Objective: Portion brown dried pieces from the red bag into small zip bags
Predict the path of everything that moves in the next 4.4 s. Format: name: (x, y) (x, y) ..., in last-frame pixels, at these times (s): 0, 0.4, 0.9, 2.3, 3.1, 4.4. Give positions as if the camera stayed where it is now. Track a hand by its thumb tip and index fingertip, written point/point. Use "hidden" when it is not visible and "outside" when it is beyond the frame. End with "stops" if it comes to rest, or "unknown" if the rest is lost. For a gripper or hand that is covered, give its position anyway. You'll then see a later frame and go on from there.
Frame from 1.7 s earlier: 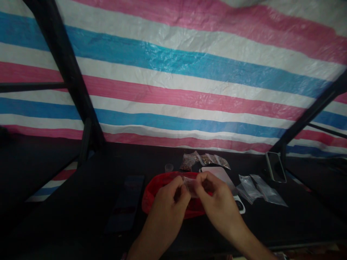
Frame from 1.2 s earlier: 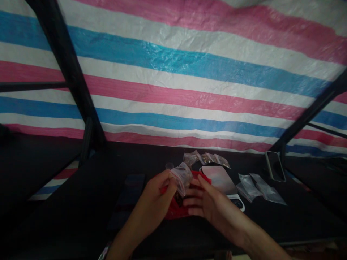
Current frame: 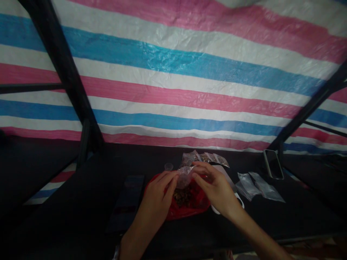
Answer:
small clear zip bag: (185, 176) (186, 175) (188, 180) (244, 178) (247, 177) hidden
small clear zip bag: (222, 160) (222, 160) (222, 160) (222, 160) (222, 160) (216, 157)
left hand: (176, 176)/(184, 176) (179, 176)/(185, 176) (181, 179)/(187, 178) (174, 169)/(175, 165) (167, 169)/(168, 165) (160, 169)/(163, 165)
right hand: (192, 174)/(189, 164) (190, 176)/(186, 177) (190, 178)/(189, 179) (243, 183)/(239, 182) (251, 189)/(245, 190) (214, 158)/(216, 154)

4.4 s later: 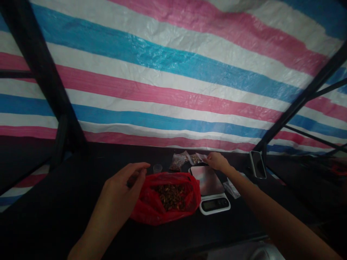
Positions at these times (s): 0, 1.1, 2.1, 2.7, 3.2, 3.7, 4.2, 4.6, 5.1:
small clear zip bag: (205, 158) (184, 185) (175, 175) (177, 180) (177, 177) (174, 176) (235, 179) (233, 181) (236, 178)
left hand: (145, 172)/(150, 167) (186, 191)/(182, 202) (162, 185)/(171, 180) (168, 180)/(175, 179) (167, 178)/(172, 180) (168, 178)/(172, 179) (156, 172)/(158, 169) (157, 173)/(160, 171) (156, 175)/(160, 174)
right hand: (203, 159)/(205, 155) (188, 187)/(192, 197) (183, 169)/(181, 170) (184, 172)/(181, 171) (178, 181)/(176, 178) (178, 176)/(178, 169) (244, 172)/(241, 169) (232, 177)/(227, 176) (196, 157)/(199, 155)

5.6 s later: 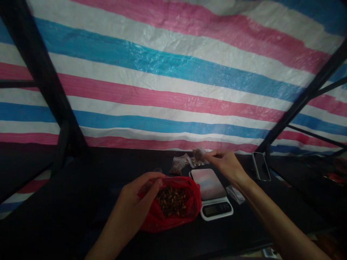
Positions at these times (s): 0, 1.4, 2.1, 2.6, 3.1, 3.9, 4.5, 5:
small clear zip bag: (201, 155) (174, 184) (179, 180) (177, 180) (176, 183) (183, 185) (193, 161) (241, 176)
left hand: (163, 180)/(165, 179) (168, 185)/(168, 192) (168, 182)/(172, 181) (167, 182)/(171, 180) (169, 184)/(173, 183) (147, 200)/(151, 185) (135, 197)/(152, 180) (141, 188)/(144, 173)
right hand: (201, 155)/(203, 161) (182, 177)/(182, 173) (183, 176)/(181, 169) (182, 178)/(178, 172) (180, 184)/(174, 179) (188, 184)/(184, 187) (195, 167)/(191, 167) (246, 175)/(244, 171)

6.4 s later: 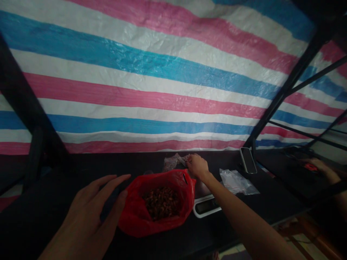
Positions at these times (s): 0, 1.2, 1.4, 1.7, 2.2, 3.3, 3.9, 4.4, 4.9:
small clear zip bag: (187, 160) (152, 180) (157, 184) (171, 176) (156, 165) (154, 190) (180, 168) (174, 169) (171, 173)
left hand: (123, 190)/(126, 178) (166, 182)/(164, 193) (165, 182)/(163, 195) (170, 176)/(170, 187) (152, 177)/(155, 182) (161, 179)/(153, 165) (169, 173)/(172, 165) (165, 167)/(167, 161) (161, 179)/(166, 181)
right hand: (186, 162)/(188, 160) (163, 191)/(160, 197) (162, 191)/(159, 199) (171, 179)/(172, 186) (165, 175)/(162, 178) (184, 189)/(174, 185) (177, 190)/(169, 185) (177, 183)/(173, 186) (174, 183)/(172, 187)

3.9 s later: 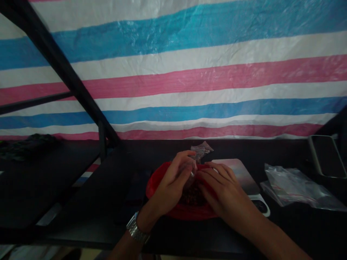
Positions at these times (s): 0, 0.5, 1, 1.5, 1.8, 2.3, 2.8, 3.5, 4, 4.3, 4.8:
small clear zip bag: (189, 172) (190, 171) (190, 170) (192, 174) (187, 170) (185, 168) (190, 176) (189, 172) (207, 155) (237, 165) (276, 178)
left hand: (191, 164)/(195, 155) (187, 157)/(189, 151) (184, 169)/(189, 170) (187, 172)/(189, 170) (183, 170)/(183, 165) (181, 169)/(179, 162) (188, 178)/(188, 171) (189, 177)/(201, 176) (185, 165)/(188, 163) (181, 164)/(186, 163) (181, 164)/(185, 162)
right hand: (202, 182)/(193, 175) (203, 175)/(198, 177) (200, 174)/(196, 177) (195, 178)/(191, 175) (194, 176)/(191, 175) (196, 176)/(193, 178) (200, 180)/(197, 181) (203, 179)/(200, 178) (220, 164)/(216, 166) unknown

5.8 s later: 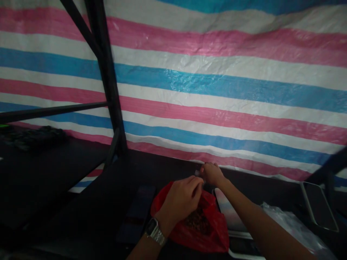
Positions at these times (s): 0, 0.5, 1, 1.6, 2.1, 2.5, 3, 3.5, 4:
small clear zip bag: (200, 173) (205, 185) (211, 196) (203, 177) (202, 193) (197, 198) (191, 193) (194, 187) (200, 196)
left hand: (199, 184)/(204, 187) (210, 190)/(210, 191) (210, 195)/(206, 205) (198, 178)/(198, 184) (195, 195)/(198, 199) (188, 198)/(194, 191) (186, 187)/(187, 187) (190, 181)/(197, 180) (195, 186)/(201, 185)
right hand: (197, 169)/(199, 167) (205, 190)/(206, 192) (207, 199)/(213, 204) (209, 192)/(206, 200) (208, 189)/(200, 192) (197, 200)/(195, 193) (220, 207)/(201, 196) (209, 213)/(204, 223) (209, 203)/(204, 200)

